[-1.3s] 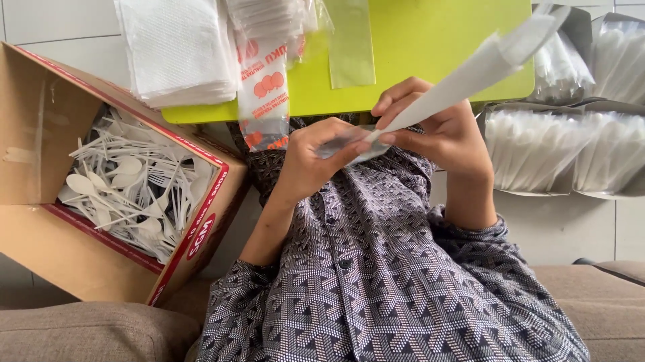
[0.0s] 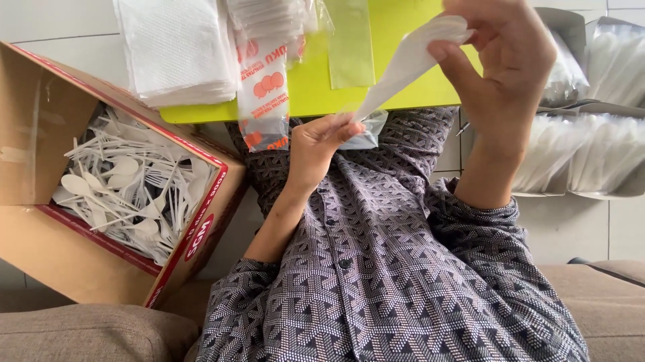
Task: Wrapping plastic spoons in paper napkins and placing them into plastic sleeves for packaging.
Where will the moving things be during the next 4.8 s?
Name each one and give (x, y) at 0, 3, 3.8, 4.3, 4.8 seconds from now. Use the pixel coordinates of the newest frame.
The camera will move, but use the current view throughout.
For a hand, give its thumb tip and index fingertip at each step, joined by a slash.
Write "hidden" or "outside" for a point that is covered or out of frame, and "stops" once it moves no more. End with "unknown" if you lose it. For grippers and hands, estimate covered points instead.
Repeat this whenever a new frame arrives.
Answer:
napkin-wrapped cutlery roll: (408, 60) outside hidden hidden hidden
clear plastic sleeve: (363, 131) outside hidden hidden hidden
white paper napkin: (173, 42) (173, 42) (173, 42) (140, 55) (232, 23)
left hand: (357, 130)/(357, 114) outside (163, 103)/(140, 80) (189, 84)/(134, 63) (255, 93)/(219, 56)

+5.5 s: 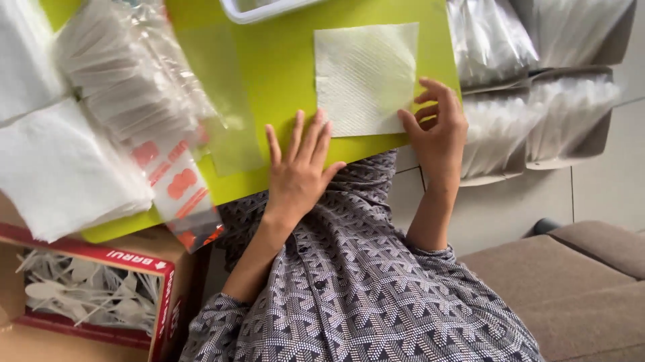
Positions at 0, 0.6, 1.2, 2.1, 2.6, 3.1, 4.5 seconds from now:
white paper napkin: (366, 80) (355, 84) (343, 88) outside stops
left hand: (348, 163)/(330, 123) (344, 155)/(331, 131) (336, 166)/(319, 133) (75, 314)/(62, 309) (110, 302)/(93, 299) (92, 308)/(86, 305) (29, 330)/(44, 322)
right hand: (402, 113)/(425, 83) (388, 122)/(390, 115) (348, 127)/(356, 115) (0, 329)/outside (84, 270)/(72, 264) (58, 286)/(59, 289) (20, 298)/(20, 300)

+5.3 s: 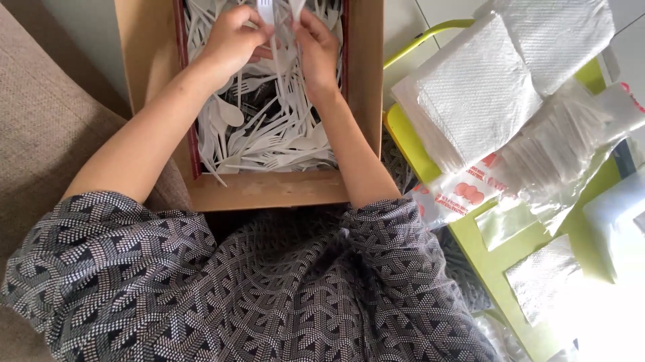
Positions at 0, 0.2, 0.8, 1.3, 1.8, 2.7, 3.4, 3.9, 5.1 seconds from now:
white paper napkin: (545, 279) (545, 279) (545, 279) (545, 279) (545, 279) (509, 300) (546, 314) stops
white plastic spoon and fork pair: (279, 20) (284, 17) (281, 12) (286, 15) (462, 89) outside (505, 334) (505, 299) (507, 304)
left hand: (271, 30)/(266, 33) (274, 24)/(272, 26) (276, 20)/(278, 18) (279, 10)/(281, 10) (459, 118)/(467, 88) (469, 322)/(493, 314) (494, 324)/(504, 335) (496, 293)/(500, 300) (502, 285)/(506, 301)
right hand: (296, 27)/(295, 9) (298, 27)/(297, 5) (285, 31)/(289, 4) (291, 36)/(296, 24) (445, 143)/(442, 132) outside (508, 349)/(512, 344) (511, 331)/(516, 330) (502, 342)/(513, 332)

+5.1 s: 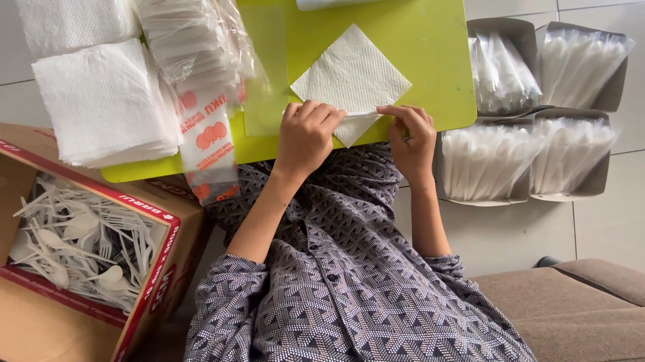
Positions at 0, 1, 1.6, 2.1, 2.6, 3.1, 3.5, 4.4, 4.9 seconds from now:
white paper napkin: (352, 82) (356, 84) (356, 81) (359, 88) (351, 88) (350, 84) (345, 86) (341, 95) (342, 92)
white plastic spoon and fork pair: (348, 114) (343, 117) (329, 115) (330, 117) (328, 116) stops
left hand: (324, 115)/(343, 115) (338, 117)/(343, 120) (322, 126)/(346, 116) (320, 127)/(348, 102) (325, 124)/(343, 115) (322, 126)/(341, 116) (307, 135)/(318, 120) (297, 120)/(306, 111) (301, 132)/(307, 116)
right hand: (398, 122)/(382, 112) (341, 141)/(368, 105) (367, 126)/(345, 104) (362, 114)/(358, 77) (361, 108)/(362, 68) (358, 125)/(352, 117) (356, 129)/(352, 115) (359, 120)/(353, 115) (364, 116)/(354, 109)

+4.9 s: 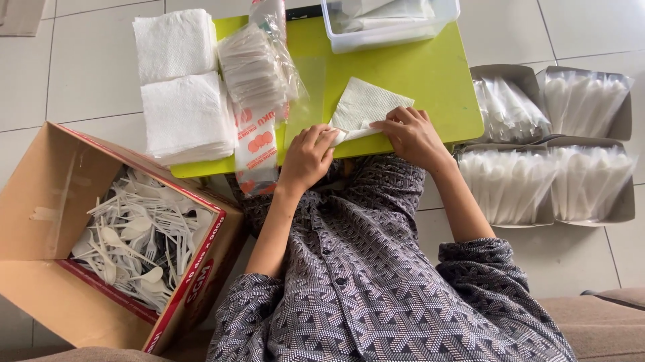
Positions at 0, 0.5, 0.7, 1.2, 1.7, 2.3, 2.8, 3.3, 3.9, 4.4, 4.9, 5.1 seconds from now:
white paper napkin: (367, 111) (365, 118) (363, 121) (364, 121) (362, 128) (360, 129) (359, 123) (358, 123) (355, 129) (357, 131) (352, 136) (351, 137)
left hand: (331, 148)/(337, 133) (328, 144)/(330, 136) (331, 147)/(326, 142) (334, 152)/(330, 141) (327, 157)/(325, 145) (331, 156)/(328, 140) (319, 147)/(323, 132) (321, 144)/(322, 129) (325, 151)/(329, 142) (328, 150)/(327, 141) (321, 147)/(322, 135) (328, 158)/(322, 138)

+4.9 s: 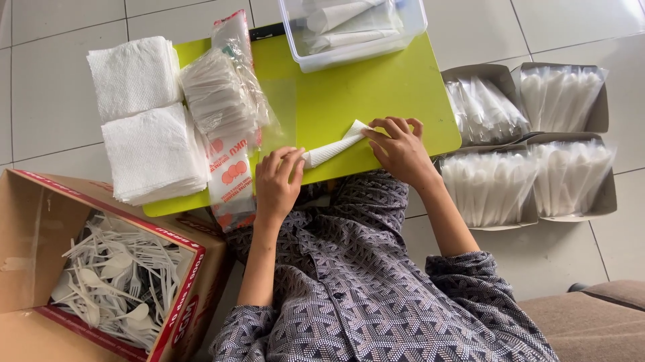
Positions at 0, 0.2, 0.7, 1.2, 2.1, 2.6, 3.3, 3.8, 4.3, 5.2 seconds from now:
white paper napkin: (334, 148) (333, 148) (332, 148) (328, 153) (338, 162) (330, 171) (314, 168) (283, 161) (345, 75) (395, 139)
white plastic spoon and fork pair: (324, 153) (324, 153) (323, 152) (321, 158) (330, 168) (320, 175) (303, 171) (276, 166) (352, 62) (411, 129)
clear plastic sleeve: (279, 119) (279, 119) (279, 119) (279, 119) (279, 119) (279, 119) (279, 119) (279, 119) (279, 119) (330, 208)
left hand: (304, 161)/(303, 149) (312, 172)/(303, 152) (308, 169)/(301, 158) (303, 166)/(296, 156) (308, 179)/(310, 177) (291, 182)/(284, 172) (266, 182)/(261, 171) (248, 192)/(249, 174) (284, 200)/(276, 161) (325, 195)/(321, 199)
right hand: (372, 144)/(365, 134) (372, 144)/(366, 135) (371, 141)/(364, 133) (371, 141)/(363, 136) (369, 142)/(367, 138) (374, 152)/(371, 151) (348, 158)/(345, 149) (314, 150)/(311, 142) (320, 122)/(317, 121) (354, 171)/(352, 168)

